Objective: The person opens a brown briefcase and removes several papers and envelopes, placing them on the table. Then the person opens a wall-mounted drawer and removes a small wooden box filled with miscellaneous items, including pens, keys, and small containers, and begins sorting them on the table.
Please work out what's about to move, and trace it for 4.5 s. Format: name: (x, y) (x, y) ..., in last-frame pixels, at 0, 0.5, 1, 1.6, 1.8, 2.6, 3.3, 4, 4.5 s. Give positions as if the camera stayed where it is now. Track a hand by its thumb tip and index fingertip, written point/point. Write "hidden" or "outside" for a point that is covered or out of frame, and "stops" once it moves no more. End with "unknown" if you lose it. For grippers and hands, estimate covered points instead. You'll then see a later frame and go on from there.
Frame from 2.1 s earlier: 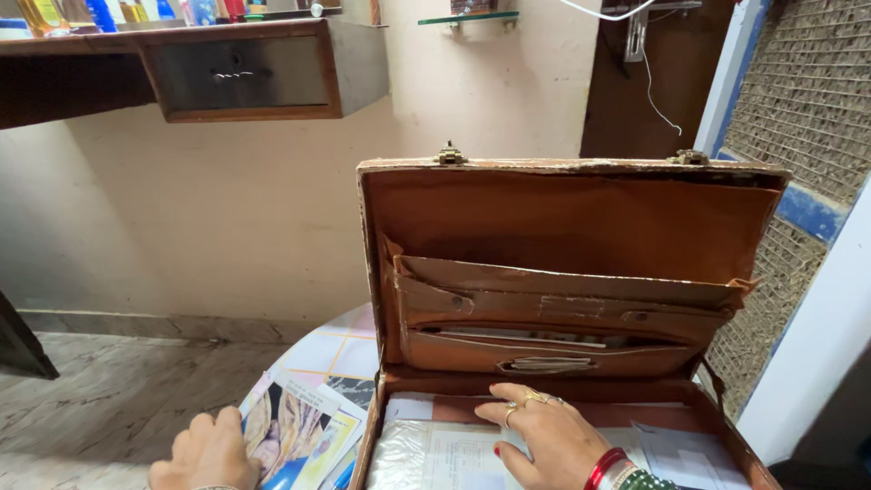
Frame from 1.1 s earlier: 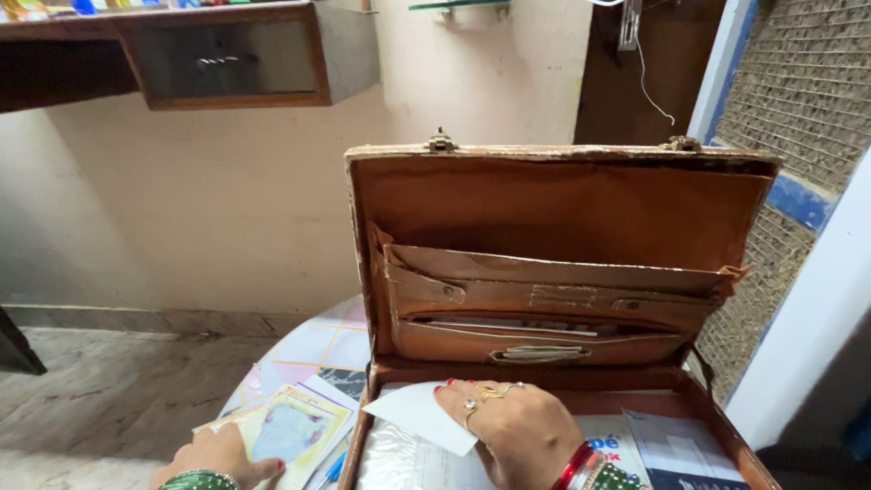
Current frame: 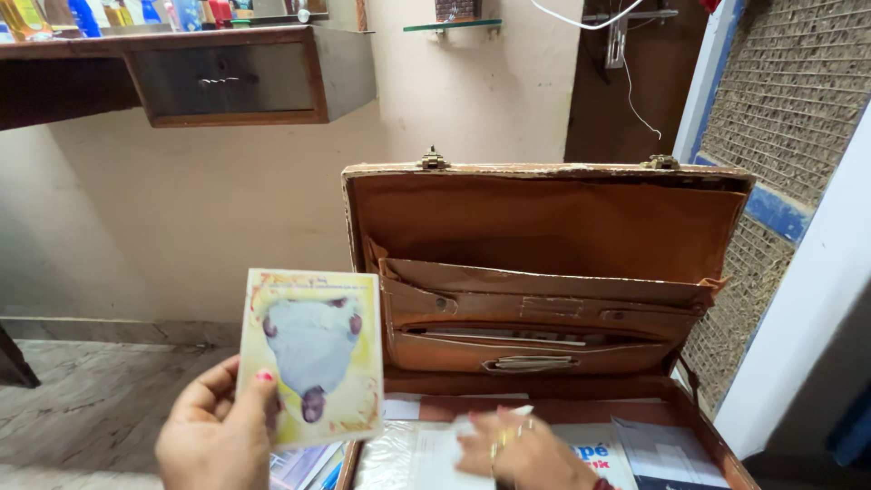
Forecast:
yellow-bordered portrait photo: (310, 357) (424, 421) (513, 437) (515, 470) (511, 476) (504, 476) hidden hidden hidden
white-backed photo card: (470, 438) (514, 459) (515, 459) (515, 459) (509, 468) (501, 464) (469, 445) (466, 435) (483, 410)
purple collage photo: (299, 465) (299, 465) (299, 465) (299, 465) (299, 465) (299, 465) (268, 461) (292, 381) (431, 423)
left hand: (263, 373)/(251, 363) (380, 442)/(373, 418) (428, 479)/(439, 464) outside/(451, 464) outside/(451, 469) outside/(463, 461) outside/(217, 455) (255, 402)/(248, 384) (481, 484)/(465, 454)
right hand: (470, 463)/(454, 460) outside (540, 372)/(504, 426) (555, 479)/(567, 467) outside/(583, 488) (523, 475)/(530, 478) (494, 434)/(490, 437) (489, 427)/(487, 430) (498, 388)/(474, 410)

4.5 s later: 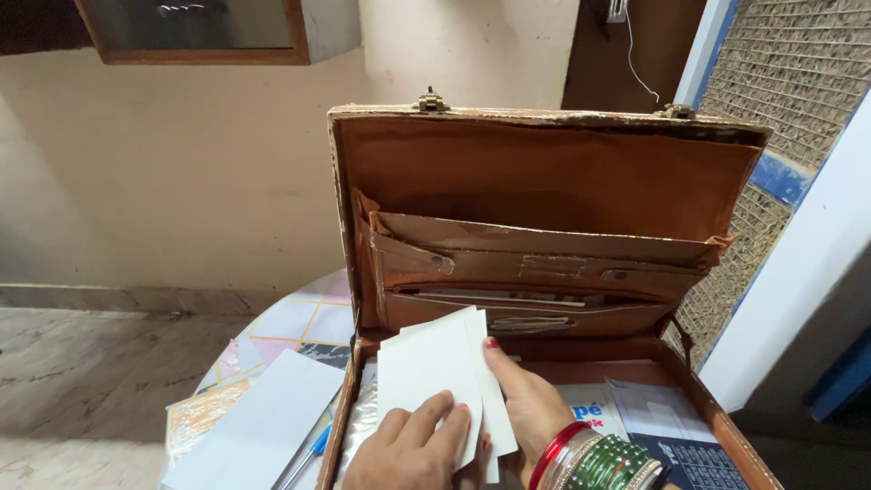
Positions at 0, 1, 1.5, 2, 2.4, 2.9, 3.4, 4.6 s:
white-backed photo card: (474, 374) (433, 403) (424, 403) (465, 416) (461, 412) (477, 400) hidden hidden
white envelope: (259, 425) (259, 425) (259, 425) (267, 422) (233, 370) (378, 342) (447, 395) (424, 411)
left hand: (472, 448)/(455, 418) (413, 422)/(404, 377) (386, 411)/(389, 370) (250, 470)/(187, 440) (206, 402)/(192, 392) (324, 383)/(318, 371) (407, 426)/(383, 410) (402, 412)/(395, 384)
right hand: (490, 352)/(464, 375) (452, 396)/(451, 364) (441, 393)/(443, 356) (481, 392)/(496, 382) (480, 395)/(494, 381) (489, 364)/(485, 359) (518, 332)/(481, 364) (445, 394)/(449, 354)

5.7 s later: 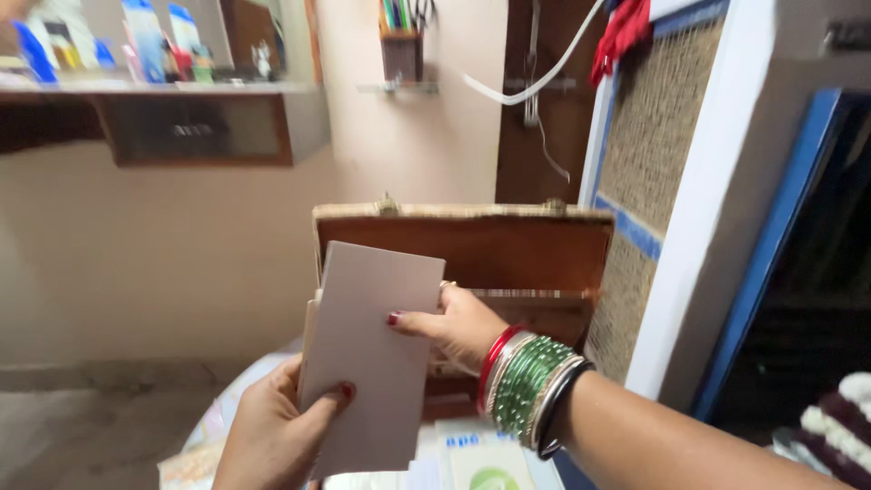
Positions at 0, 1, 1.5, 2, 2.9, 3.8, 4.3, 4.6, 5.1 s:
white envelope: (370, 357) (481, 267) (471, 316) (464, 327) hidden hidden hidden hidden hidden
clear plastic zip bag with papers: (193, 463) hidden hidden hidden hidden (230, 483) (287, 358) (384, 316) (467, 208)
left hand: (349, 390)/(353, 360) (434, 254)/(450, 253) (440, 314)/(444, 312) (444, 314)/(448, 321) (291, 334)/(303, 317) outside/(205, 465) (264, 387)/(247, 361) (377, 345)/(380, 321) (434, 255)/(426, 245)
right hand: (399, 318)/(397, 305) (500, 345)/(495, 316) (495, 341)/(492, 320) (498, 339)/(493, 320) (382, 388)/(374, 361) outside (337, 456)/(342, 409) (398, 340)/(396, 333) (471, 292)/(504, 252)

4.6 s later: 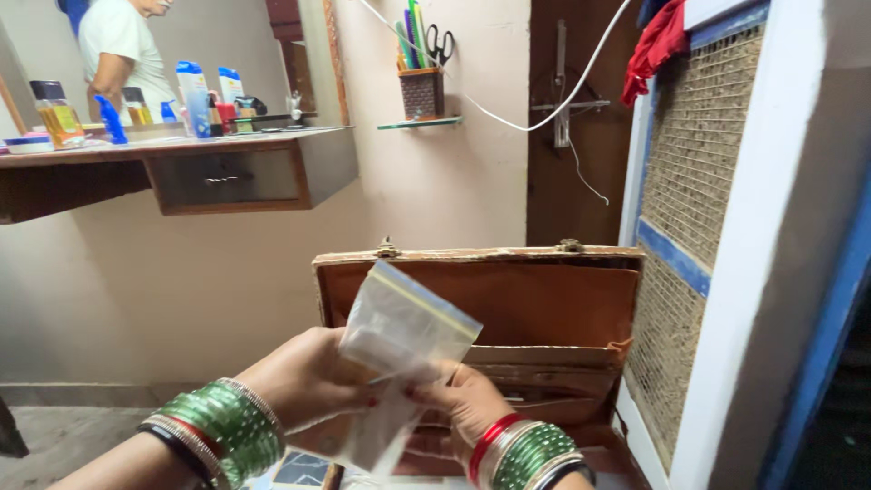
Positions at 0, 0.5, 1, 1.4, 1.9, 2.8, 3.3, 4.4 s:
worn brown briefcase: (497, 381) (497, 381) (497, 381) (497, 381) (497, 381) (497, 381) (489, 365) outside
clear plastic zip bag with papers: (392, 365) (472, 254) (502, 325) (498, 348) (503, 350) hidden hidden hidden
left hand: (381, 397)/(388, 369) (441, 302)/(435, 291) (459, 325)/(458, 325) (451, 361)/(447, 365) (460, 351)/(470, 346) (460, 246)/(467, 190) (463, 280)/(436, 251) outside
right hand: (408, 388)/(409, 379) (488, 338)/(524, 294) (509, 379)/(517, 345) (504, 385)/(516, 353) (508, 387)/(516, 352) (513, 365)/(526, 329) (559, 318)/(579, 286) outside/(532, 460)

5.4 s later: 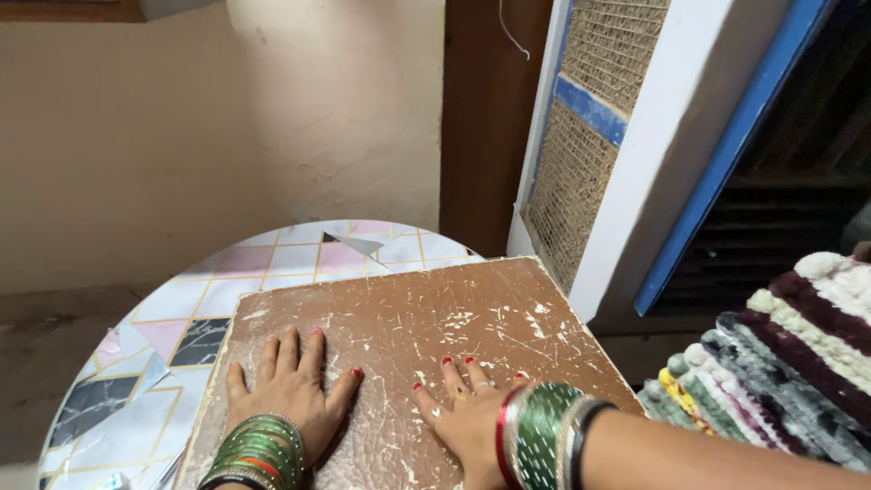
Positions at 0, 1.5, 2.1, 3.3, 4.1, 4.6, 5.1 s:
worn brown briefcase: (408, 374) (404, 344) (390, 309) (369, 279) (358, 259) stops
left hand: (356, 373)/(313, 330) (351, 390)/(320, 336) (347, 337)/(320, 293) (325, 381)/(316, 290) (304, 340)/(303, 261) (307, 334)/(296, 259) (304, 340)/(287, 293)
right hand: outside/(420, 386) (452, 468)/(407, 337) (442, 421)/(399, 314) (410, 379)/(392, 287) (407, 326)/(396, 271) (409, 322)/(401, 266) (425, 385)/(416, 335)

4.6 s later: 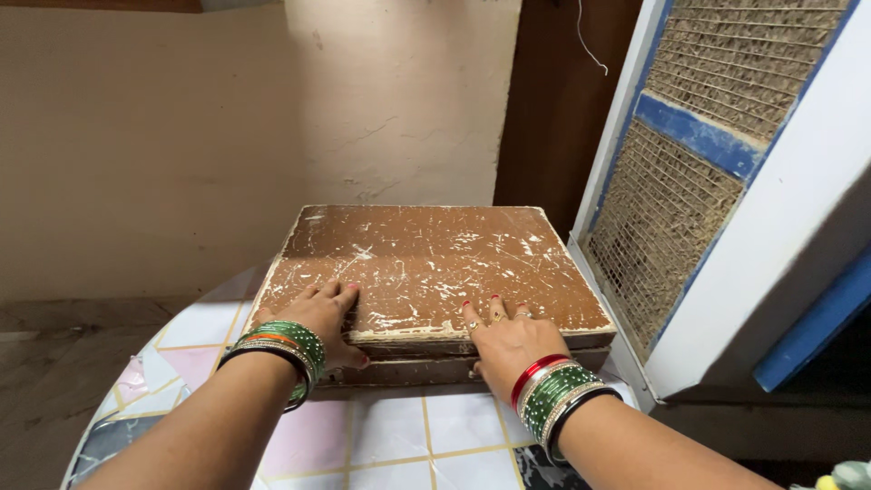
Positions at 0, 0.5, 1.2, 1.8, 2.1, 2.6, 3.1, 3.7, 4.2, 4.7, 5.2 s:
left hand: (362, 373)/(353, 285) (360, 380)/(342, 322) (445, 346)/(433, 278) (451, 358)/(431, 297) (407, 459)/(383, 380) (411, 484)/(365, 413) outside/(361, 419) (369, 460)/(376, 426) (219, 171)/(209, 141) (134, 104)/(83, 36) (129, 59)/outside
right hand: (480, 367)/(471, 300) (503, 450)/(488, 383) outside/(494, 414) outside/(491, 419) outside/(493, 411) outside/(505, 411) outside/(502, 426) (460, 475)/(461, 410) (422, 346)/(422, 269) (447, 387)/(436, 299) (438, 368)/(439, 321)

